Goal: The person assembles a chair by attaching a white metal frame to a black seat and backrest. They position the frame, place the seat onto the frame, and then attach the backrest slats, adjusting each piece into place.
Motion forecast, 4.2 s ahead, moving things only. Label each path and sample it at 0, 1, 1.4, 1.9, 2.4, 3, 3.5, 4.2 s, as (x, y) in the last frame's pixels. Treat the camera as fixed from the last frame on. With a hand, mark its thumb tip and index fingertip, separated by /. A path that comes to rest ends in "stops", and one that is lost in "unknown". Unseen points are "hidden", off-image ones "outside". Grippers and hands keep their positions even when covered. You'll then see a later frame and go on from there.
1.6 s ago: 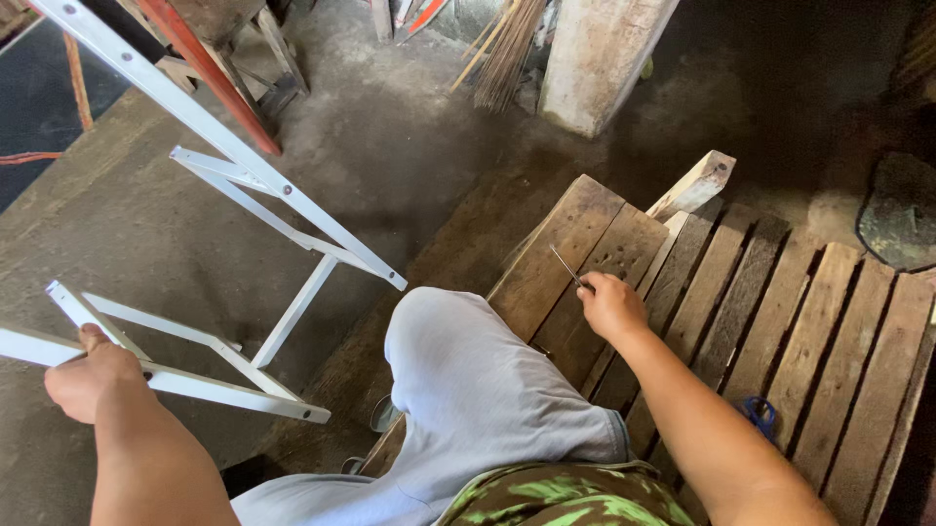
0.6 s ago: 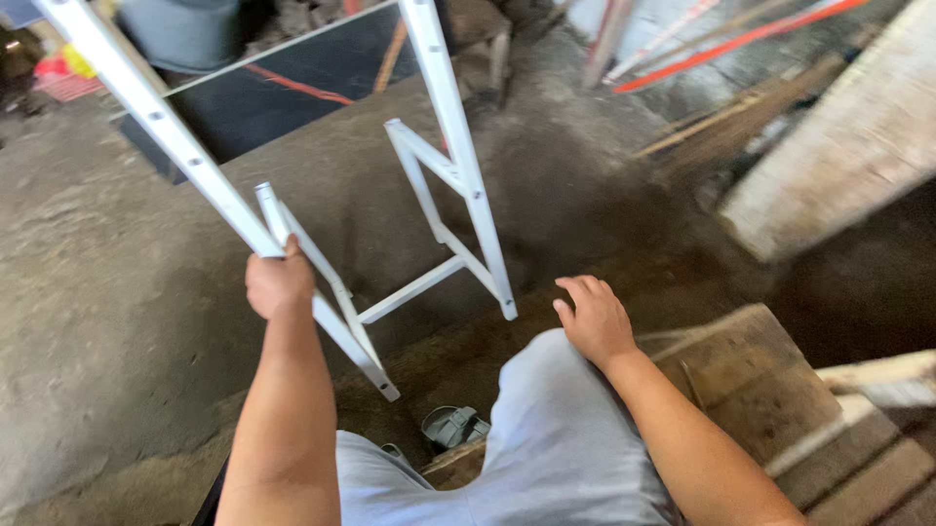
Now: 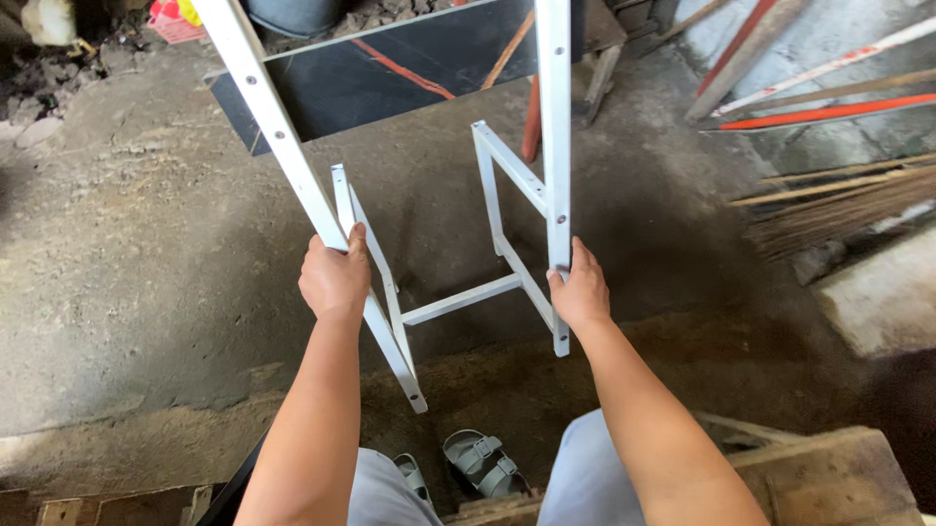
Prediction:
white metal chair frame with black backrest slats: (336, 245) (349, 288) (364, 257) (362, 246) (376, 234) stops
left hand: (362, 228)/(341, 250) (384, 329)/(379, 316) (405, 315)/(401, 306) (398, 301)/(395, 295) (401, 284)/(401, 286) (400, 289)/(401, 289) (411, 321)/(393, 311) (435, 390)/(408, 383)
right hand: (551, 272)/(579, 235) (547, 263)/(554, 246) (591, 249)/(594, 235) (574, 237)/(572, 217) (566, 241)/(568, 214) (555, 254)/(561, 223) (572, 291)/(580, 260) (628, 355)/(636, 333)

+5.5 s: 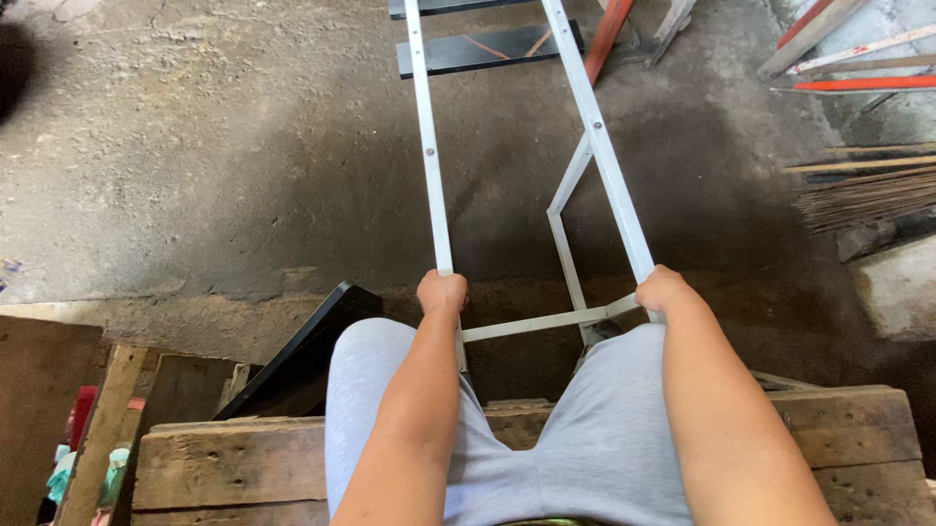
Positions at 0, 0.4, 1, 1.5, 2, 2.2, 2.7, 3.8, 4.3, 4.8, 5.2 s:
black marble-patterned seat panel: (300, 358) (300, 358) (300, 358) (329, 343) (336, 337) (329, 284) (324, 228) (354, 221) (346, 234) (333, 247) (326, 251)
left hand: (452, 285)/(454, 279) (448, 290)/(442, 285) (419, 259)/(380, 243) (314, 349)/(304, 341) (308, 327)/(302, 323) (296, 280)/(292, 275) (300, 230)/(278, 222) (324, 232)/(315, 223) (306, 252)/(301, 241) (294, 275)/(279, 258) (284, 227)/(252, 240)
right hand: (639, 300)/(647, 291) (634, 296)/(650, 280) (570, 278)/(590, 225) (443, 274)/(446, 226) (433, 258)/(440, 208) (439, 240)/(446, 191) (442, 232)/(449, 186) (442, 236)/(450, 193) (401, 236)/(401, 190) (355, 227)/(338, 182) (354, 245)/(336, 196)

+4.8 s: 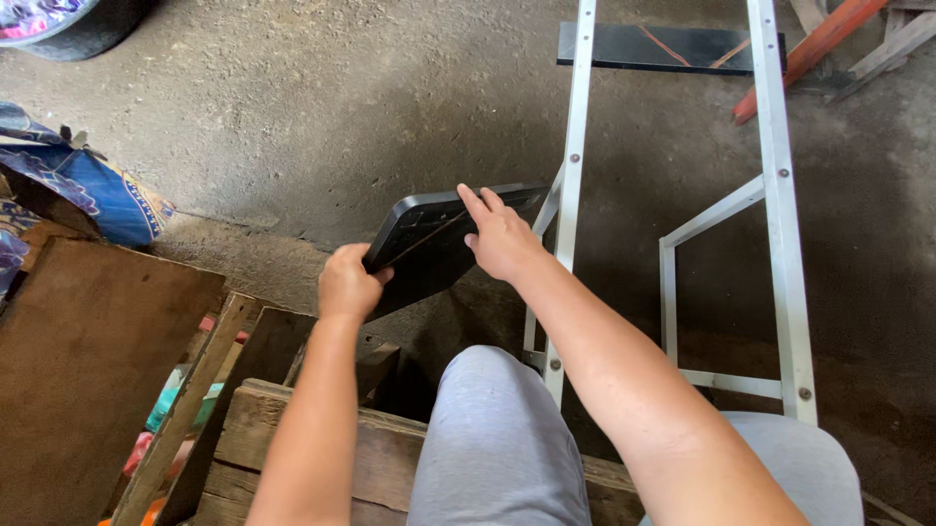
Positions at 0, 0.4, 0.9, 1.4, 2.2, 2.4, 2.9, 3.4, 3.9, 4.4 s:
black marble-patterned seat panel: (436, 248) (428, 253) (429, 275) (426, 278) (454, 220) (465, 195) (494, 178) (493, 175) (489, 149) (505, 141)
left hand: (388, 269)/(375, 247) (395, 224)/(354, 225) (351, 280)/(321, 334) (348, 307)/(373, 306) (395, 235)/(402, 241) (419, 199)/(425, 205) (437, 179)/(447, 187) (434, 164)/(382, 203) (437, 133)/(378, 161) (446, 154)/(408, 160)
right hand: (469, 238)/(462, 182) (463, 256)/(455, 195) (453, 256)/(446, 235) (452, 257)/(449, 237) (490, 218)/(480, 180) (530, 190)/(532, 144) (595, 197)/(605, 161) (588, 197)/(581, 158) (575, 174)/(570, 176) (597, 145)/(586, 145)

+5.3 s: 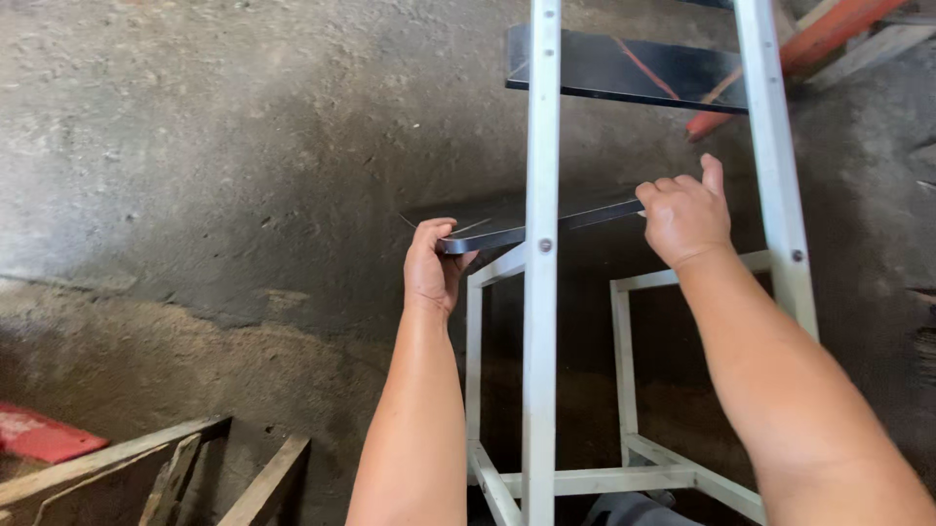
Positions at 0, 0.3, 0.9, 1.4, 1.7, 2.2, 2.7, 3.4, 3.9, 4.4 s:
white metal chair frame with black backrest slats: (546, 245) (546, 245) (546, 245) (546, 245) (546, 245) (546, 245) (546, 245) (546, 245) (546, 245) (501, 264)
black marble-patterned seat panel: (519, 222) (572, 220) (581, 229) (589, 238) (593, 247) (597, 247) (608, 253) (593, 243) (590, 245) (595, 263)
left hand: (442, 227)/(451, 222) (448, 217)/(469, 225) (471, 222)/(462, 221) (485, 210)/(470, 213) (480, 204)/(468, 211) (465, 208)/(459, 210) (463, 213)/(461, 217) (460, 199)/(467, 221) (450, 206)/(475, 226) (474, 200)/(473, 232)
right hand: (657, 206)/(647, 202) (667, 209)/(663, 208) (679, 221)/(667, 230) (697, 224)/(681, 231) (703, 231)/(684, 237) (781, 224)/(759, 225) (767, 224)/(740, 218) (733, 206)/(767, 199) (758, 204)/(742, 205) (714, 233)/(715, 245)

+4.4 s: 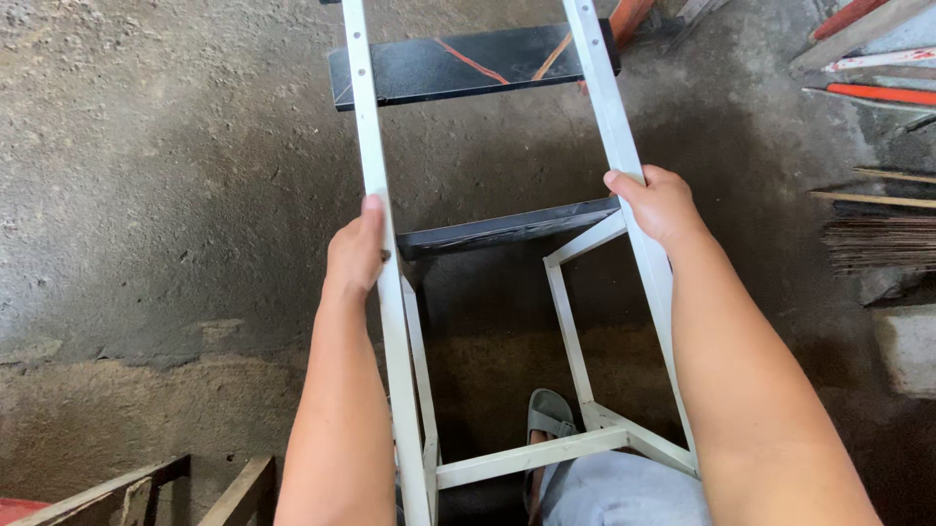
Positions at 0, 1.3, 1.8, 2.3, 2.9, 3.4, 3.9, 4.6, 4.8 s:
white metal chair frame with black backrest slats: (385, 254) (379, 253) (369, 346) (408, 392) (422, 413) (422, 413) (422, 413) (438, 480) (448, 524)
black marble-patterned seat panel: (505, 231) (518, 196) (499, 153) (519, 245) (534, 310) (538, 309) (546, 310) (587, 353) (590, 384)
left hand: (366, 195)/(382, 226) (351, 205)/(377, 204) (320, 258)/(338, 205) (349, 294)/(365, 289) (374, 341)/(369, 335) (403, 387)/(401, 374) (404, 390)/(402, 377) (406, 434)/(392, 387) (397, 479)/(415, 404)
right hand: (608, 178)/(617, 189) (666, 150)/(673, 160) (707, 193)/(702, 169) (666, 311)/(675, 278) (738, 324)/(706, 302) (730, 315)/(728, 313) (725, 322)/(724, 323) (771, 406)/(815, 385) (795, 416)/(822, 397)

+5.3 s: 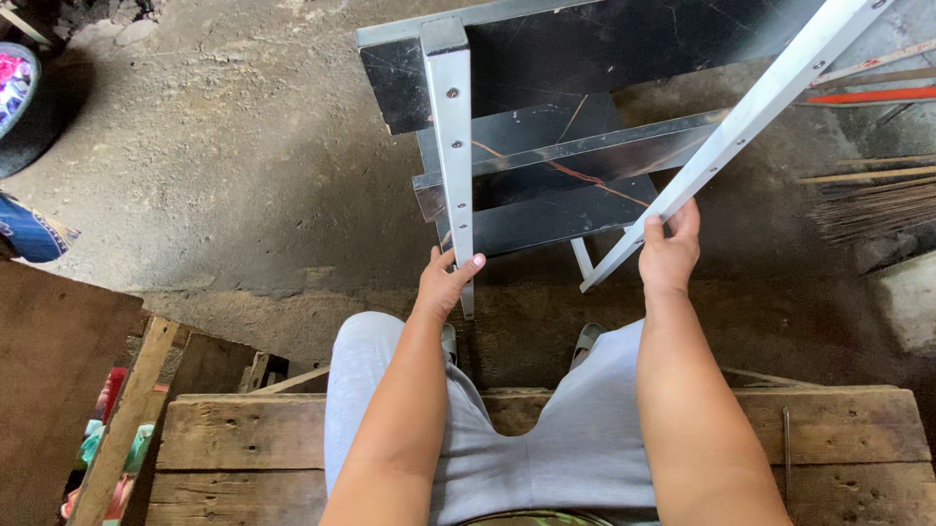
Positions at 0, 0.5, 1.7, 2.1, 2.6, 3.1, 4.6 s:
left hand: (482, 259)/(470, 247) (485, 261)/(472, 245) (486, 266)/(474, 247) (466, 279)/(443, 236) (448, 259)/(443, 240) (458, 254)/(466, 259) (581, 268)/(558, 256)
right hand: (653, 215)/(683, 186) (500, 220)/(499, 216) (551, 255)/(547, 260) (549, 260)/(555, 248) (525, 259)/(549, 219) (493, 241)/(495, 210) (729, 442)/(776, 412)

